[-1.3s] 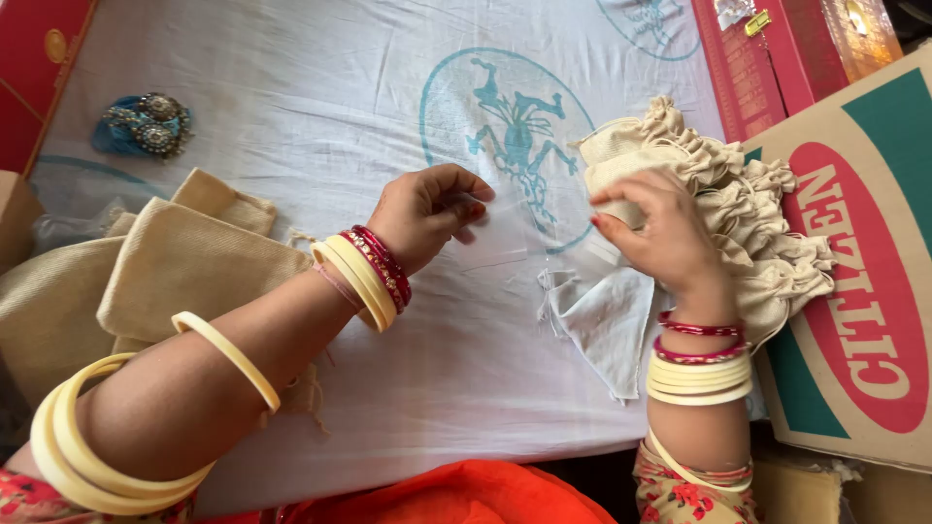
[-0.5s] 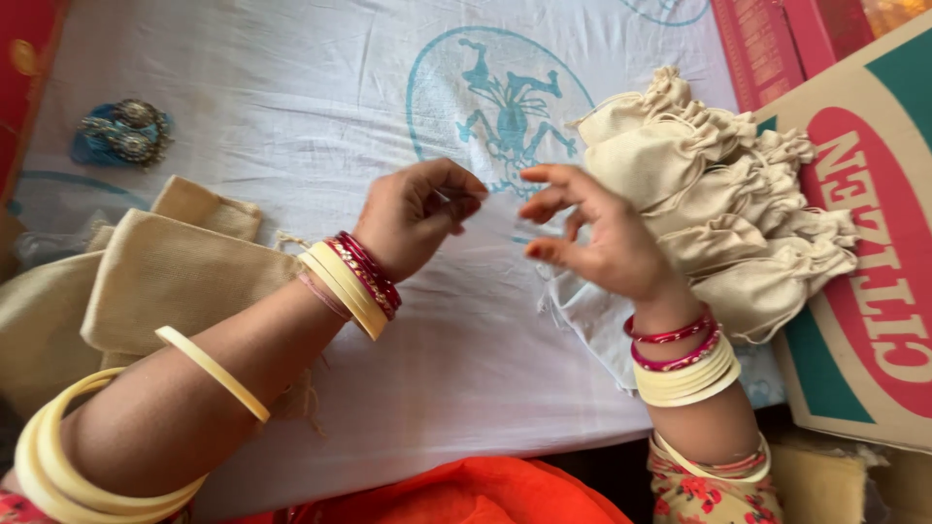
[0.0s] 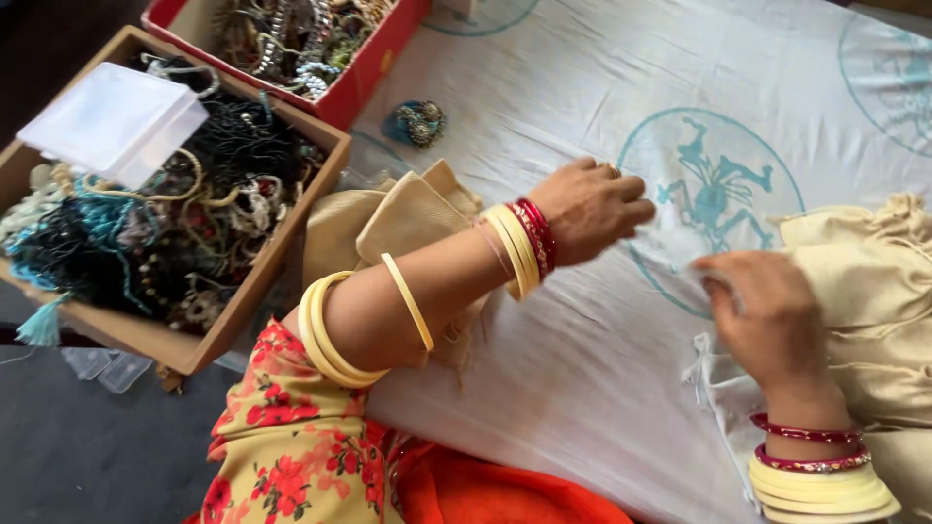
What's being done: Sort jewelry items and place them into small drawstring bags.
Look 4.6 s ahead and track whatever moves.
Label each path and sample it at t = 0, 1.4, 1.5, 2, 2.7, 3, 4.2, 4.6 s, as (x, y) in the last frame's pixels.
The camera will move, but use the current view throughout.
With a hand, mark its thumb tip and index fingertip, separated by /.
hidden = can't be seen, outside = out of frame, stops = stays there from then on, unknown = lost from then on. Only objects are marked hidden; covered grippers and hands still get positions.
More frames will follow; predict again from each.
blue and silver beaded jewelry bundle: (415, 124) (679, 272) (681, 283) (670, 296) (712, 321) (701, 352) (643, 314) (640, 321)
clear packet of gold beads: hidden hidden hidden hidden hidden hidden (422, 137) (646, 178)
left hand: (638, 237)/(639, 218) (690, 276)/(699, 250) (692, 294)/(716, 259) (655, 213)/(666, 190) (677, 269)/(680, 251) (688, 363)/(703, 335) (358, 107)/(340, 100) (565, 158)/(537, 138)
right hand: (711, 284)/(702, 265) (726, 282)/(675, 261) (725, 277)/(660, 266) (736, 261)/(656, 265) (714, 265)/(692, 275) (693, 289)/(669, 269) (638, 300)/(623, 291) (633, 304)/(620, 297)

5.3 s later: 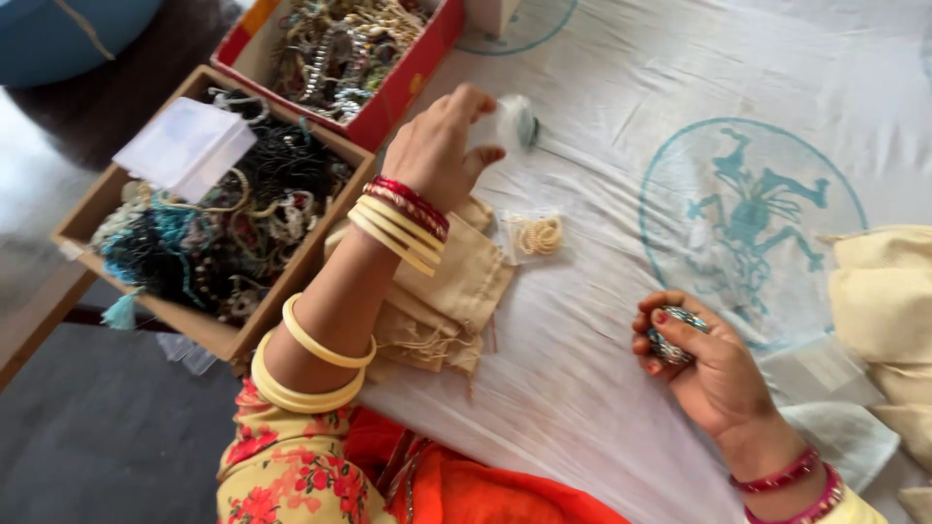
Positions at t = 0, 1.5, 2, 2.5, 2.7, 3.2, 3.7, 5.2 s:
blue and silver beaded jewelry bundle: (674, 336) (661, 321) (657, 320) (658, 322) (659, 323) (670, 306) (677, 304) (682, 296)
clear packet of green jewelry: (515, 124) (494, 119) stops
stack of empty burlap pouches: (444, 291) (463, 251) (454, 128) (484, 173) (466, 236) (468, 216) (463, 301) (517, 77)
left hand: (504, 149)/(483, 106) (445, 217)/(444, 177) (436, 80)/(386, 44) (452, 153)/(447, 103) (458, 239)/(438, 178) (457, 217)/(441, 180) (458, 277)/(487, 207) (505, 70)/(465, 46)
right hand: (664, 318)/(651, 308) (649, 306)/(633, 296) (645, 305)/(629, 296) (644, 304)/(628, 297) (644, 306)/(629, 298) (642, 298)/(637, 287) (652, 295)/(644, 283) (653, 293)/(643, 285)

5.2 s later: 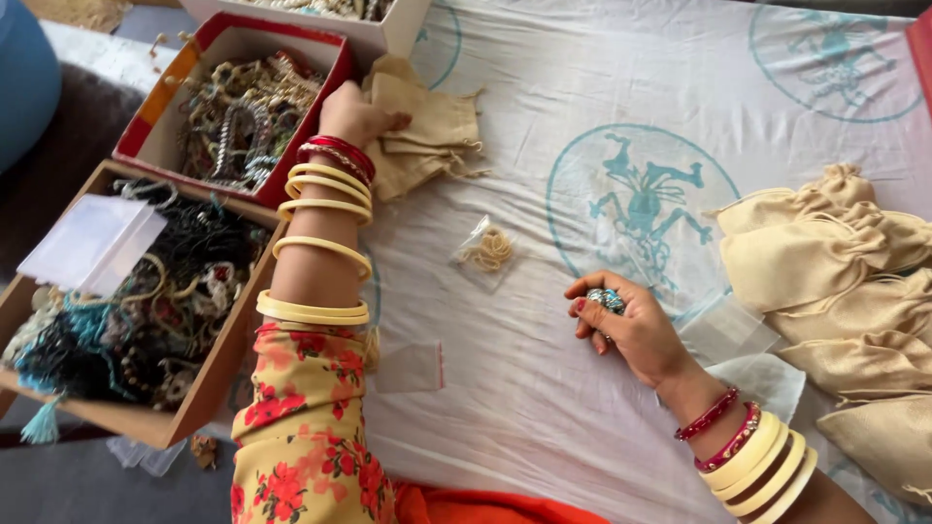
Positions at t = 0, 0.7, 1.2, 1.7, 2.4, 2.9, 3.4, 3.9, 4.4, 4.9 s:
blue and silver beaded jewelry bundle: (604, 301) (567, 317) (567, 318) (613, 312) (613, 312) (613, 312) (613, 312) (599, 317) (501, 350) (510, 353)
small clear zip bag: hidden (589, 271) (589, 271) (589, 271) (653, 260) (657, 268) (504, 343) (507, 361) stops
clear zip bag with red strip: (409, 367) (409, 367) (409, 367) (450, 382) (307, 345) stops
burlap drawstring pouch: hidden hidden hidden (439, 212) (473, 192) (470, 202) (461, 202) (449, 198) (467, 190) (528, 227)
left hand: (408, 121)/(366, 105) (446, 169)/(438, 160) (423, 174)/(424, 165) (435, 116)/(437, 143) (518, 194)/(511, 171) (514, 213)/(510, 205) (507, 216)/(507, 209) (495, 195)/(487, 172) (502, 200)/(492, 197) (563, 265)/(549, 255)
right hand: (581, 303)/(571, 297) (557, 347)/(557, 283) (558, 322)/(555, 301) (488, 398)/(465, 366) (675, 275)/(681, 224) (674, 275)/(675, 261) (522, 358)/(508, 314) (590, 339)/(576, 307) (517, 361)/(506, 329) (562, 278)/(573, 248)

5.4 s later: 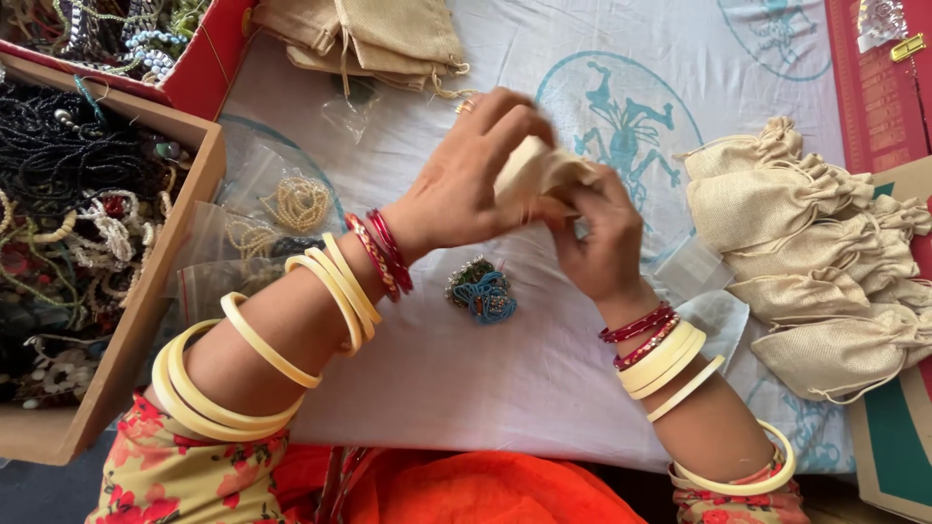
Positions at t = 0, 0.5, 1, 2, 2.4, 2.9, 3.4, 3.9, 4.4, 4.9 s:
clear packet of gold beads: (489, 187) (489, 187) (604, 166) hidden hidden hidden hidden hidden hidden hidden
burlap drawstring pouch: (536, 172) (489, 88) (521, 150) (535, 183) (562, 184) (543, 214) (548, 187) (537, 172) (492, 167) (525, 194)
left hand: (548, 217)/(548, 135) (510, 114)/(482, 15) (516, 165)/(530, 82) (557, 217)/(564, 134) (573, 221)/(577, 159) (557, 183)/(567, 182) (540, 148)/(544, 126) (445, 82)/(460, 97) (394, 24)/(401, 57) (525, 192)/(535, 148)
right hand: (541, 212)/(546, 194) (538, 188)/(557, 144) (597, 171)/(616, 157) (526, 238)/(546, 185) (573, 200)/(575, 182) (539, 241)/(558, 163) (594, 191)/(597, 166) (611, 170)/(617, 155) (623, 159)/(625, 160) (637, 187)/(644, 162)

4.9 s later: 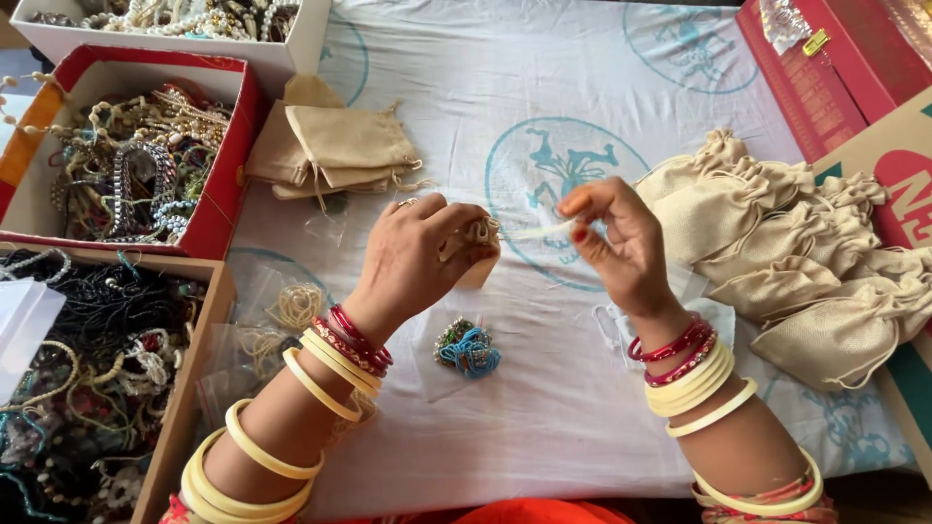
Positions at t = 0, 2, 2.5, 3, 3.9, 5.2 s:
clear packet of green jewelry: (331, 213) (331, 213) (331, 213) (331, 213) (348, 175) (472, 246)
burlap drawstring pouch: (478, 255) (670, 209) stops

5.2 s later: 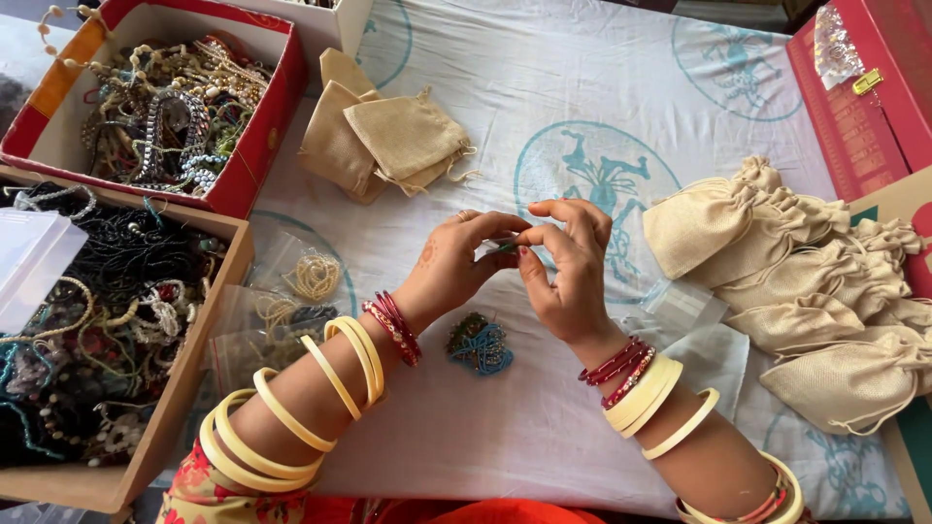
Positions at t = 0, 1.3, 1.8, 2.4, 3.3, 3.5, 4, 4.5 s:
clear packet of green jewelry: (505, 246) (508, 258) (505, 262) (516, 257) (499, 259) (512, 257) (512, 259) (529, 252)
left hand: (517, 258)/(523, 225) (518, 276)/(521, 247) (504, 234)/(525, 223) (509, 241)/(526, 230) (502, 234)/(517, 232) (501, 238)/(508, 236) (498, 247)/(497, 240) (492, 221)/(483, 207)
right hand: (523, 252)/(519, 245) (520, 265)/(523, 265) (520, 253)/(525, 237) (528, 246)/(535, 240) (511, 271)/(511, 255) (525, 242)/(537, 235) (516, 251)/(519, 228) (532, 251)/(535, 228)

